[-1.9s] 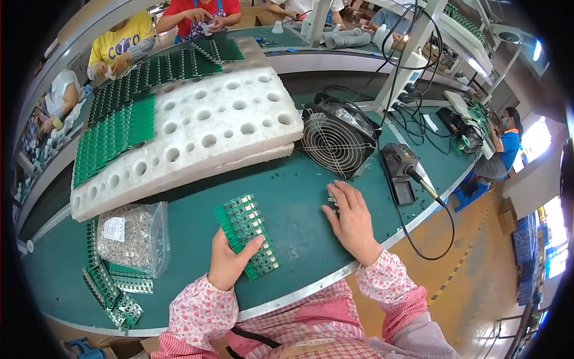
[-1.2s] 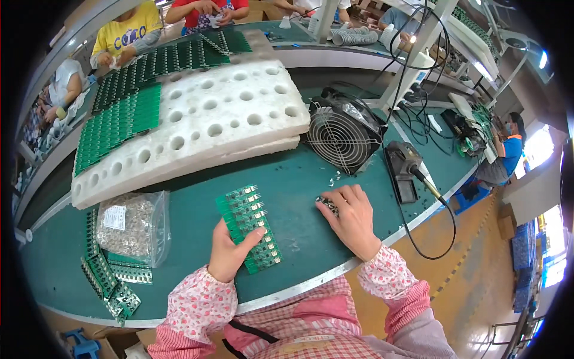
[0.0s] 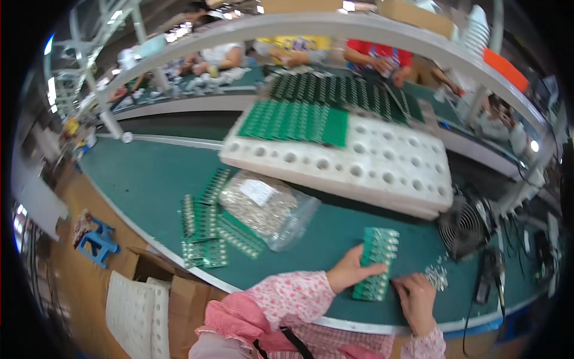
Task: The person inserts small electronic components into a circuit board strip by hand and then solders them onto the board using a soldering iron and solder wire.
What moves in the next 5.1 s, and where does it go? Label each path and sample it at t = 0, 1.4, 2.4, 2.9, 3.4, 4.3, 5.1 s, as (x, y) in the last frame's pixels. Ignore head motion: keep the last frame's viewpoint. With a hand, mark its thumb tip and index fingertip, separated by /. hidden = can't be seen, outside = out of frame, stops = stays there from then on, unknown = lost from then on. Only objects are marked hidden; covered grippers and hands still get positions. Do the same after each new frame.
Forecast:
green circuit board strip: (377, 262) (368, 267) (367, 250) (373, 256) (370, 251) (370, 253) (370, 256)
small silver connector: (393, 281) (380, 271) hidden hidden hidden hidden hidden
small silver connector: hidden hidden hidden hidden (400, 266) (388, 269) (380, 266)
left hand: (384, 267)/(385, 252) (377, 276)/(379, 259) (375, 264)/(374, 247) (382, 269)/(383, 255) (380, 262)/(379, 250) (378, 266)/(379, 253) (379, 271)/(379, 256)
right hand: (400, 286)/(399, 284) (385, 271)/(385, 272) (422, 270)/(427, 266) (419, 270)/(424, 267) (403, 275)/(406, 262) (393, 274)/(397, 272) (386, 267)/(385, 266)

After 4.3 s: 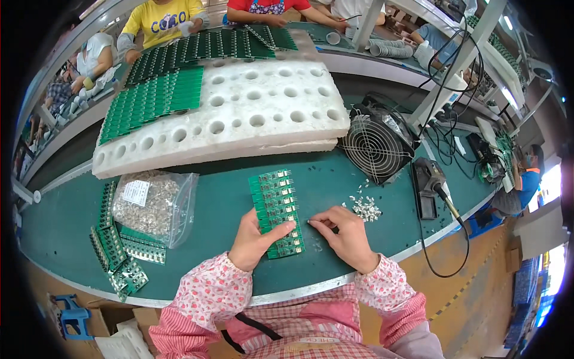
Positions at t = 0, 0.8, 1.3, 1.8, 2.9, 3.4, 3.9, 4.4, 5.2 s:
small silver connector: (309, 222) (296, 223) hidden hidden hidden hidden hidden hidden hidden
small silver connector: hidden hidden hidden (320, 217) (297, 227) hidden hidden hidden hidden
small silver connector: hidden hidden hidden hidden hidden hidden hidden (331, 211) (302, 227)
right hand: (316, 225)/(320, 221) (302, 222)/(301, 221) (339, 211)/(343, 203) (328, 220)/(327, 213) (302, 227)/(305, 224) (334, 214)/(340, 204) (346, 208)/(350, 203) (332, 216)/(337, 213) (310, 224)/(306, 222)

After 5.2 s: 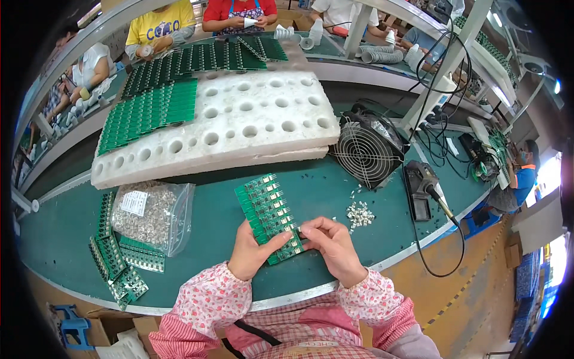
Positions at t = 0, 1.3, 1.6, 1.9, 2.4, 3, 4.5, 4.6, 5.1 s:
small silver connector: hidden (334, 218) (331, 219) (329, 221) (300, 238) (298, 240) hidden hidden hidden
small silver connector: hidden hidden hidden hidden hidden hidden (351, 223) (350, 224) (322, 235)
right hand: (305, 229)/(301, 228) (345, 212)/(347, 209) (339, 223)/(339, 218) (334, 224)/(336, 219) (305, 236)/(304, 237) (304, 239)/(306, 238) (354, 231)/(356, 225) (354, 231)/(355, 225) (330, 236)/(332, 233)

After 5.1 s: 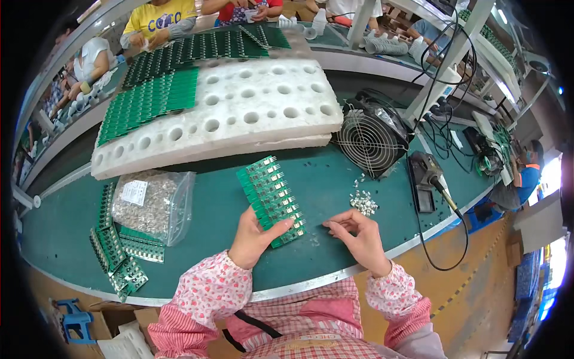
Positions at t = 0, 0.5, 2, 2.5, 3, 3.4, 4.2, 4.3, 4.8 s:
green circuit board strip: (271, 201) (267, 200) (271, 203) (294, 237) (293, 237) (293, 240) (297, 245) (297, 244) (294, 248)
thin solder wire: hidden hidden hidden (216, 229) (232, 229) (231, 231) (264, 222) stops
small silver connector: (324, 224) (303, 229) hidden hidden hidden hidden hidden hidden hidden
left hand: (290, 222)/(284, 202) (288, 222)/(281, 202) (295, 237)/(292, 214) (268, 250)/(260, 214) (273, 238)/(271, 214) (277, 243)/(273, 218) (284, 249)/(280, 237) (283, 248)/(279, 237) (284, 253)/(279, 243)
right hand: (332, 225)/(334, 222) (309, 228)/(307, 227) (303, 236)/(305, 234) (330, 248)/(332, 242) (328, 249)/(330, 242) (329, 249)/(330, 241) (350, 246)/(352, 235) (376, 234)/(382, 219) (455, 191)/(449, 184)

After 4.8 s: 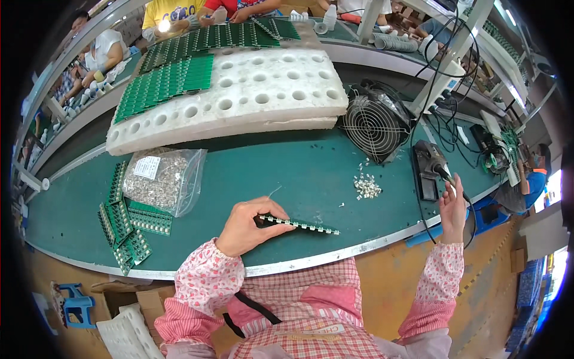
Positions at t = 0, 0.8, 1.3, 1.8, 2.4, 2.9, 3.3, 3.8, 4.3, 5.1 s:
green circuit board strip: (299, 224) (300, 229) (295, 234) (296, 233) (297, 233) (297, 233) (297, 232) (302, 228) (301, 223) (312, 228)
soldering iron: (448, 180) (411, 230) (352, 247) (344, 239) (349, 237) (345, 241) (344, 246) (360, 232) stops
thin solder wire: (270, 194) (271, 204) (267, 218) (268, 219) (268, 221) (268, 221) (268, 220) (267, 200) (264, 195) (307, 228)
left hand: (289, 228)/(284, 219) (285, 236)/(282, 225) (284, 244)/(282, 232) (284, 245)/(281, 234) (282, 248)/(281, 233) (282, 248)/(281, 234) (283, 247)/(282, 233) (288, 233)/(284, 221) (287, 227)/(283, 216) (318, 234)/(316, 219)
right hand: (460, 182)/(453, 176) (405, 229)/(417, 217) (336, 255)/(351, 238) (333, 250)/(344, 233) (345, 242)/(351, 237) (332, 248)/(341, 241) (332, 254)/(344, 245) (343, 240)/(354, 221) (345, 233)/(354, 218) (344, 234)/(351, 220)

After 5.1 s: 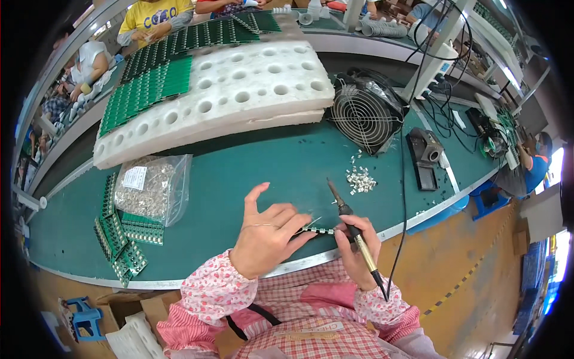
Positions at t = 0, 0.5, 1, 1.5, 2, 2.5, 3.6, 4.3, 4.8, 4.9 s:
soldering iron: (356, 234) (387, 267) (382, 268) (380, 256) (374, 259) (374, 261) (353, 233) stops
thin solder wire: (298, 229) (295, 234) (297, 235) (262, 252) (261, 256) (261, 257) (233, 227) (223, 211) stops
left hand: (310, 234)/(306, 220) (305, 239)/(305, 228) (305, 240)/(305, 230) (303, 247)/(302, 238) (303, 249)/(301, 241) (302, 250)/(301, 241) (288, 231)/(285, 209) (252, 226)/(250, 216) stops
right hand: (338, 233)/(344, 217) (385, 266)/(388, 256) (374, 273)/(380, 262) (368, 256)/(370, 251) (358, 254)/(359, 249) (359, 256)/(360, 252) (337, 228)/(340, 223) stops

